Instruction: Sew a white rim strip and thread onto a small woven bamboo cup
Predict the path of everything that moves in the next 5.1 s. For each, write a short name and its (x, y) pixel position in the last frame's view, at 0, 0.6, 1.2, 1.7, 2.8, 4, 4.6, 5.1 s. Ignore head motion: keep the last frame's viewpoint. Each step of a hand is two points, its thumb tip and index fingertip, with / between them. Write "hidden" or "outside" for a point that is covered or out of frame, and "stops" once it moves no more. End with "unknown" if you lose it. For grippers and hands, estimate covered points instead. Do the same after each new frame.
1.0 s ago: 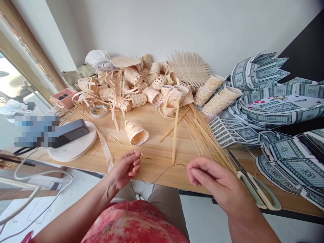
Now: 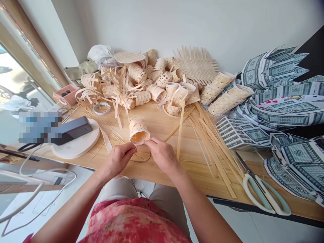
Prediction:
small woven bamboo cup with white rim: (139, 131) (138, 130) (138, 131) (139, 132) (136, 137) (139, 137) (142, 140) (142, 140)
dark thread with needle: (143, 161) (139, 159) (137, 156) (153, 147) (158, 150) (151, 175) (150, 175) (146, 161)
left hand: (135, 149)/(133, 156) (133, 142)/(131, 148) (131, 141)/(132, 147) (130, 146)/(131, 146) (125, 146)/(123, 149) (142, 149)/(136, 152) (142, 154)/(143, 159) (137, 155)/(143, 157)
right hand: (150, 145)/(143, 146) (141, 148)/(139, 150) (159, 140)/(161, 140) (174, 135)/(174, 137) (182, 145)/(181, 150) (145, 153)/(148, 161) (151, 160)/(153, 167) (151, 162)/(148, 167)

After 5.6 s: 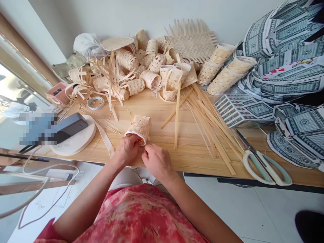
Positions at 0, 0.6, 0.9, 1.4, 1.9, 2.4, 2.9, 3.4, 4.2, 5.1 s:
small woven bamboo cup with white rim: (138, 129) (140, 128) (138, 128) (137, 127) (137, 128) (137, 127) (137, 128) (138, 127) (132, 127) (132, 127)
left hand: (135, 143)/(142, 144) (137, 141)/(140, 143) (136, 141)/(140, 140) (135, 138)/(138, 144) (133, 140)/(138, 140) (133, 140)/(136, 143) (133, 139)/(134, 140) (132, 140)/(135, 144) (130, 138)/(131, 139) (129, 142)/(132, 142)
right hand: (147, 151)/(145, 154) (150, 150)/(149, 153) (145, 147)/(148, 152) (145, 145)/(149, 151) (141, 144)/(145, 148) (142, 144)/(145, 150) (143, 146)/(144, 152) stops

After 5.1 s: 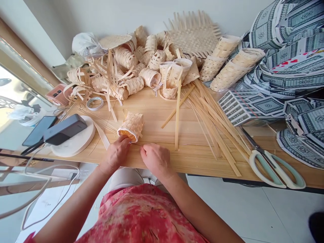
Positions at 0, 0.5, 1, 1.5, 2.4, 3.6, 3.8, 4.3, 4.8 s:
small woven bamboo cup with white rim: (131, 127) (133, 128) (133, 128) (132, 127) (132, 126) (120, 124) (122, 126) (123, 126) (126, 126)
dark thread with needle: (139, 146) (138, 147) (136, 147) (138, 147) (155, 151) (162, 139) (162, 139) (157, 142) (159, 142)
left hand: (128, 143)/(132, 142) (124, 142)/(129, 139) (125, 141)/(125, 141) (126, 139)/(127, 143) (122, 140)/(124, 139) (130, 136)/(126, 141) (130, 137)/(127, 140) (131, 135)/(130, 137) (135, 135)/(135, 138)
right hand: (144, 147)/(145, 153) (141, 147)/(145, 154) (141, 149)/(145, 155) (143, 149)/(145, 156) (178, 148)/(173, 151) (133, 142)/(131, 146) (137, 141)/(134, 146) (151, 149)/(151, 152) (169, 150)/(171, 157)

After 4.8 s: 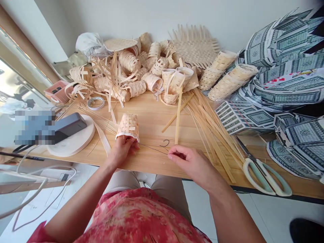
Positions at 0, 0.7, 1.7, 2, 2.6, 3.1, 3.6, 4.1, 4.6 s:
dark thread with needle: (161, 146) (167, 147) (167, 146) (167, 145) (199, 138) (206, 147) (207, 156) (205, 159) (160, 150)
right hand: (171, 154)/(171, 161) (176, 141)/(171, 143) (174, 135)/(174, 141) (174, 134)/(170, 138) (310, 135)/(303, 143) outside outside/(320, 159) outside (177, 151)/(176, 152)

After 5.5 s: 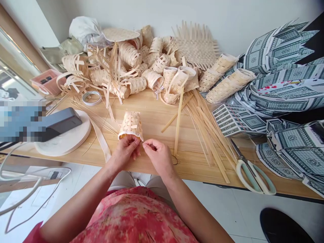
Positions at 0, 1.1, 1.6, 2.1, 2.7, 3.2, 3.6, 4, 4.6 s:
dark thread with needle: (174, 160) (173, 159) (173, 159) (174, 159) (173, 159) (145, 153) (141, 145) stops
right hand: (144, 144)/(143, 148) (145, 143)/(143, 147) (145, 143)/(143, 146) (146, 143)/(144, 146) (144, 147)/(142, 153) (155, 147)/(149, 149) (144, 145)/(139, 149) stops

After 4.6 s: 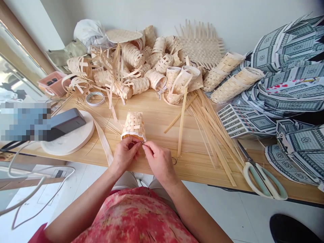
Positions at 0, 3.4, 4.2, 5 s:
small woven bamboo cup with white rim: (134, 126) (140, 125) stops
dark thread with needle: (143, 145) (184, 182) (161, 172) (175, 182)
left hand: (142, 143)/(140, 144) (156, 145)/(154, 140) (156, 138)/(154, 139) (159, 144)/(158, 143)

